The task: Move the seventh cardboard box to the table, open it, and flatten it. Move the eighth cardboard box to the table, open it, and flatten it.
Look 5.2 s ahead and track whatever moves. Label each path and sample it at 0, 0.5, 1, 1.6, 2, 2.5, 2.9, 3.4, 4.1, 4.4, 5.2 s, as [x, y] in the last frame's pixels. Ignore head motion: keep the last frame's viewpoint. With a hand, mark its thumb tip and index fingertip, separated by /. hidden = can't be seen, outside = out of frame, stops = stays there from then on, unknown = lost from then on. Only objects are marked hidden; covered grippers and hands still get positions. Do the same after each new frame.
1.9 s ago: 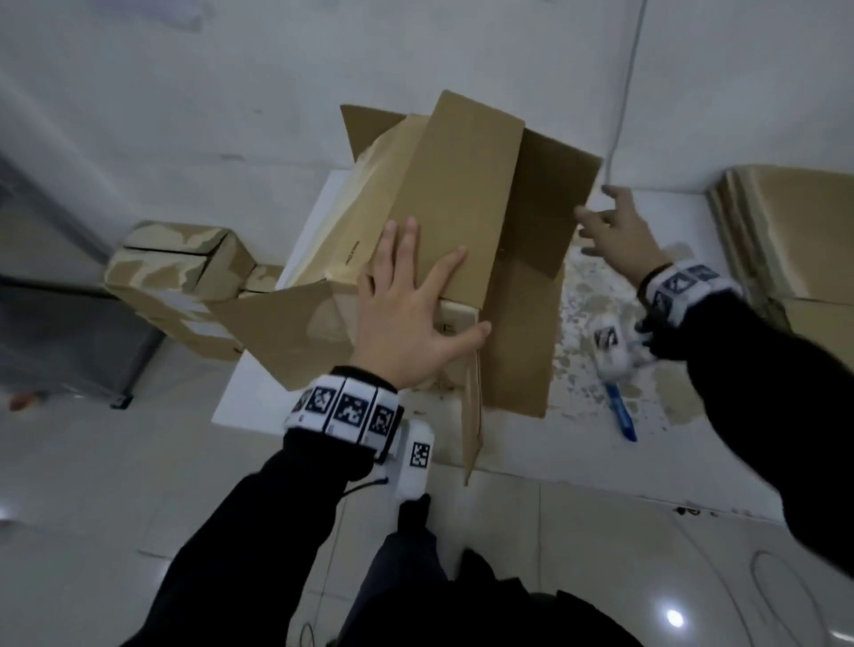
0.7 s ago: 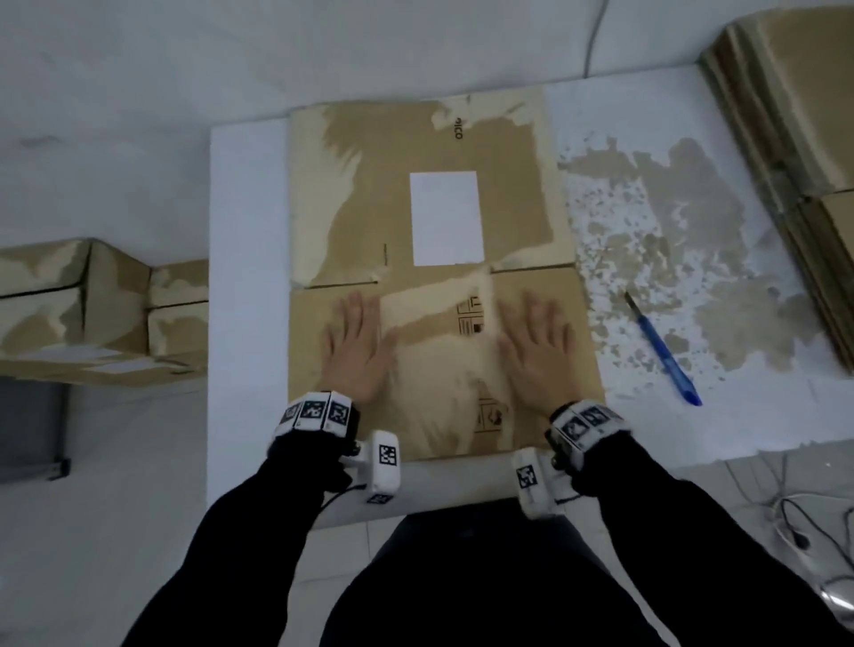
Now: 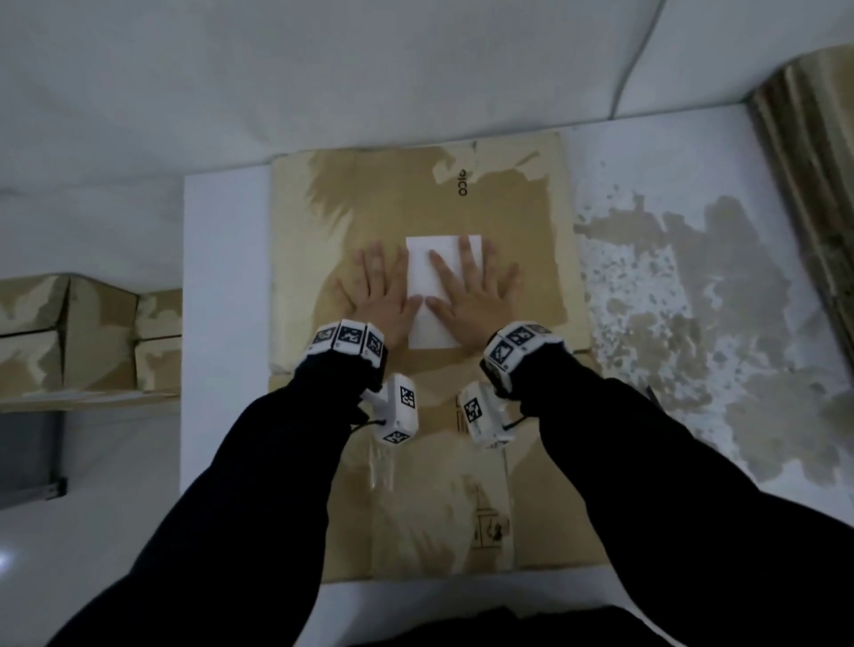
brown cardboard box with white label: [440, 354] [442, 382] [533, 390] outside outside outside outside stops
left hand: [419, 294]/[400, 247] [310, 367]/[270, 374] [334, 355]/[320, 362] outside/[833, 220] outside outside outside outside outside outside outside
right hand: [425, 296]/[434, 252] [579, 362]/[605, 355] [753, 348]/[769, 329] outside outside outside [793, 559]/[803, 584] outside outside outside/[1, 592] [37, 336]/[89, 331]

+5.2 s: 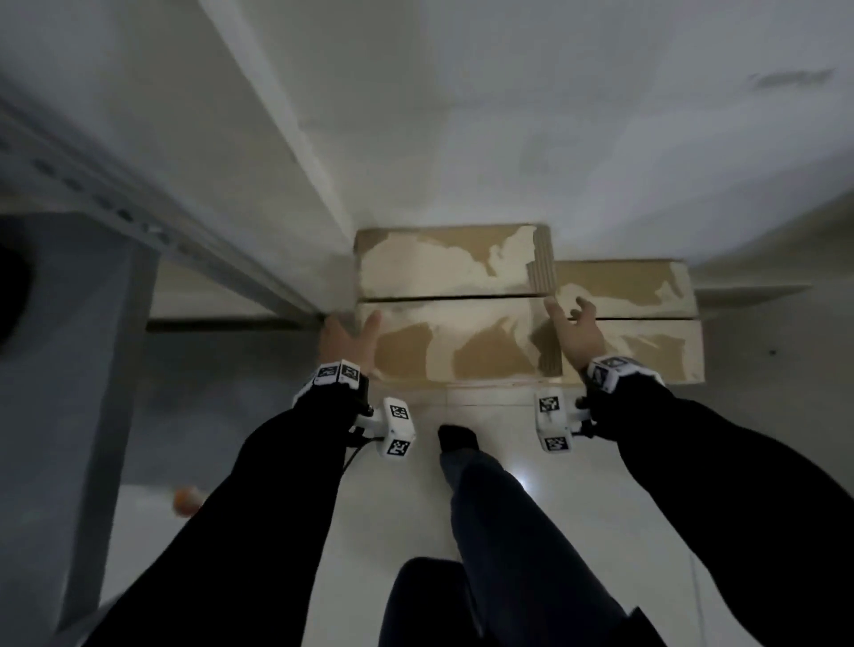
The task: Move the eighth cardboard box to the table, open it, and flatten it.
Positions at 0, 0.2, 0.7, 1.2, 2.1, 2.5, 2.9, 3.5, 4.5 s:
taped cardboard box with barcode label: [456, 304] [454, 304] [501, 377] outside hidden outside outside outside hidden
left hand: [378, 316]/[340, 320] [378, 293]/[360, 305] [359, 347]/[354, 340] outside unknown
right hand: [549, 300]/[575, 301] [536, 290]/[541, 298] [668, 387]/[644, 402] unknown

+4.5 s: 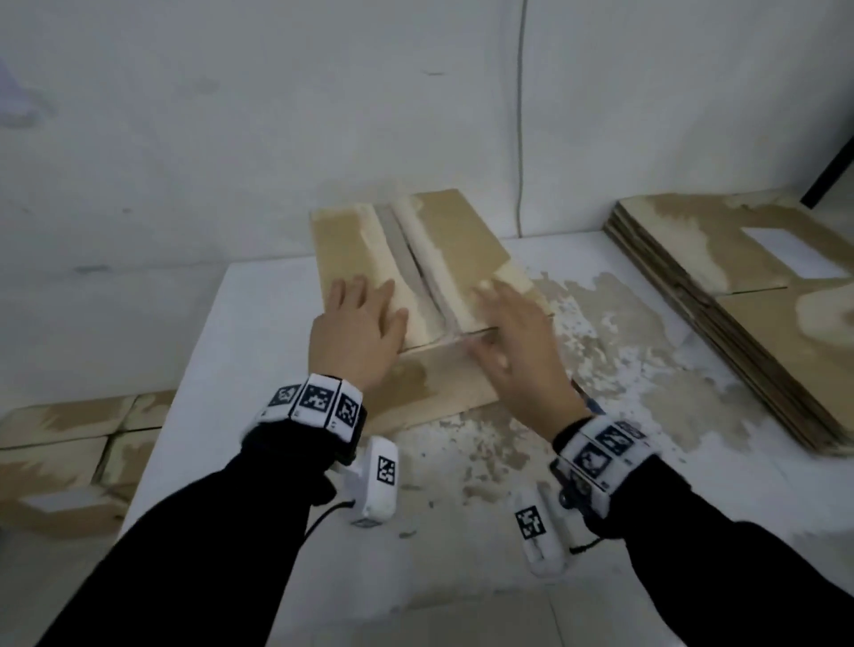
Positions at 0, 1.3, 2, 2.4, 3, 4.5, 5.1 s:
blue utility knife: [587, 399] [401, 210] [407, 233] [443, 299] [486, 369] [468, 368] [505, 363]
left hand: [401, 308]/[389, 278] [390, 284]/[366, 251] [385, 281]/[364, 253] [383, 285]/[365, 258] [441, 303]/[435, 308] [439, 284]/[428, 301] [440, 284]/[425, 302]
right hand: [467, 336]/[471, 286] [405, 221]/[403, 213] [410, 243]/[406, 234] [458, 298]/[439, 299] [507, 383]/[477, 359] [482, 376]/[453, 342] [520, 371]/[489, 334]

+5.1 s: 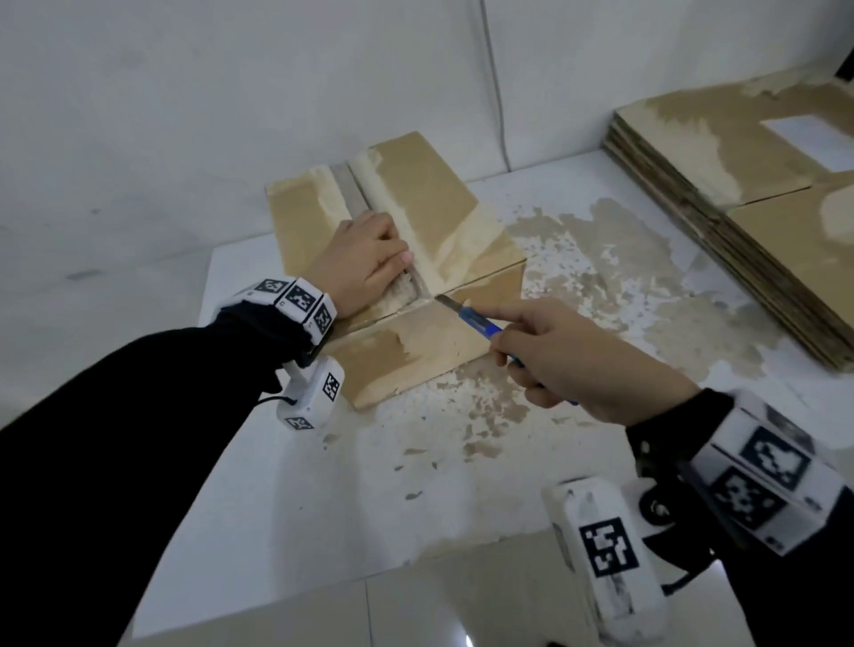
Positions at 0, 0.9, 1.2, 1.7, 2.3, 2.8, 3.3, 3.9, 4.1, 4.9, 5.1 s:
taped cardboard box with barcode label: [398, 267] [404, 260] [406, 257] [406, 262] [409, 260] [470, 280] [436, 291] [436, 298] [434, 297] stops
blue utility knife: [483, 324] [418, 337] [502, 323] [465, 299] [555, 256] [631, 220] [601, 282] [591, 270] [610, 273] [623, 304] [606, 267]
left hand: [408, 248]/[401, 267] [408, 228]/[394, 259] [410, 232]/[386, 209] [407, 243]/[406, 239] [405, 235]/[397, 228] [407, 277]/[418, 247] [523, 281]/[485, 259] [500, 253]/[469, 261] [485, 248]/[470, 259] [457, 228]/[448, 271] [458, 243]/[426, 257]
right hand: [494, 334]/[461, 298] [441, 354]/[401, 324] [504, 325]/[464, 290] [514, 341]/[455, 296] [505, 303]/[467, 287] [649, 231]/[622, 236] [614, 291]/[593, 299] [619, 266]/[587, 260] [627, 264]/[594, 262] [639, 308]/[603, 301] [652, 282]/[600, 259]

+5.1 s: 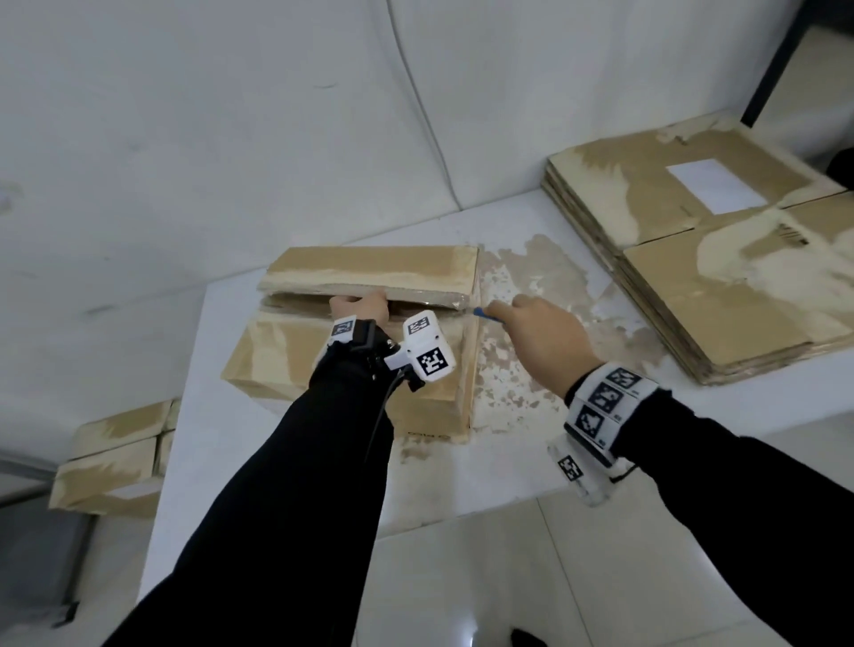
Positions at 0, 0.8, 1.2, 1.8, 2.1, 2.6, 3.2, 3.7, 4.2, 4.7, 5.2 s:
taped cardboard box with barcode label: [367, 334] [367, 351] [352, 351] [341, 322] [340, 347] [341, 275] [311, 308] [320, 300] [302, 302] [320, 315] [301, 346]
blue utility knife: [484, 313] [554, 372] [581, 395] stops
left hand: [387, 291]/[366, 300] [322, 321]/[309, 342] [329, 442]/[333, 389] [352, 416]/[348, 371] [285, 400]/[259, 339] [254, 325]/[245, 274] [355, 330]/[357, 252] [315, 339]/[310, 247] [363, 255]/[347, 240] [375, 332]/[327, 286] [354, 384]/[320, 335]
right hand: [523, 323]/[487, 305] [445, 342]/[434, 342] [399, 241]/[426, 231] [367, 268]/[411, 266] [428, 340]/[482, 338] [438, 333]/[477, 296] [416, 409]/[408, 399] [420, 213]/[403, 210] [364, 261]/[363, 232] [423, 291]/[416, 305] [405, 216]/[409, 194]

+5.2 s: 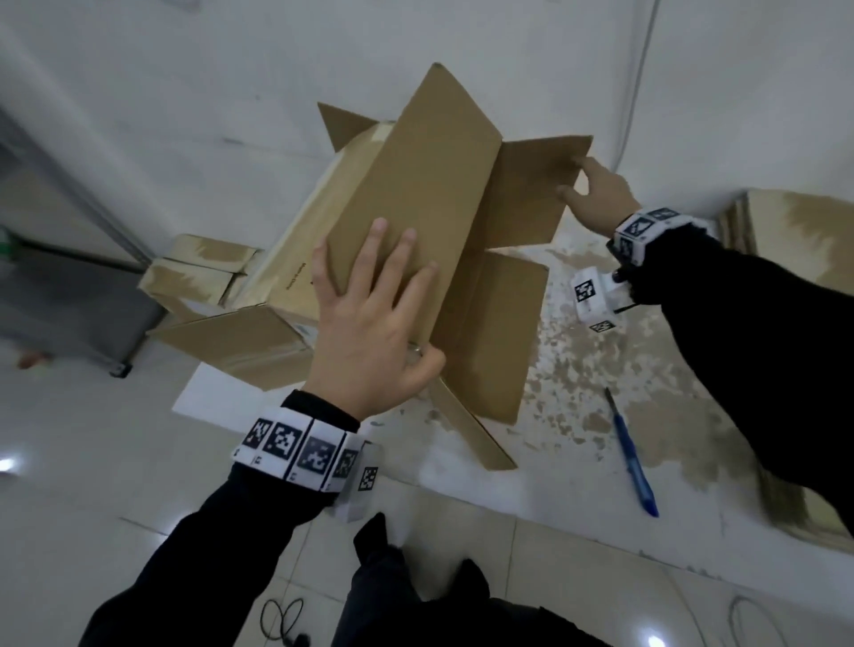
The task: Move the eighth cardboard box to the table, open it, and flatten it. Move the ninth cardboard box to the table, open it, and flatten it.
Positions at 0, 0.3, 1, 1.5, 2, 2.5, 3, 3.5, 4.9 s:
taped cardboard box with barcode label: [394, 273] [416, 244] [422, 282] [408, 270] [417, 279] [411, 295] [520, 275] outside outside
left hand: [430, 343]/[419, 278] [473, 269]/[456, 218] [450, 354]/[462, 314] [387, 272]/[391, 261] [438, 241]/[445, 220] [356, 279]/[327, 274] [427, 224]/[405, 232] [792, 265]/[764, 272] [477, 559]/[483, 575]
right hand: [558, 188]/[574, 165] [551, 293]/[503, 295] [483, 357]/[520, 332] [481, 303]/[503, 284] [445, 245]/[453, 224] [516, 319]/[554, 330] [682, 289]/[712, 273] outside [575, 448]/[565, 455]

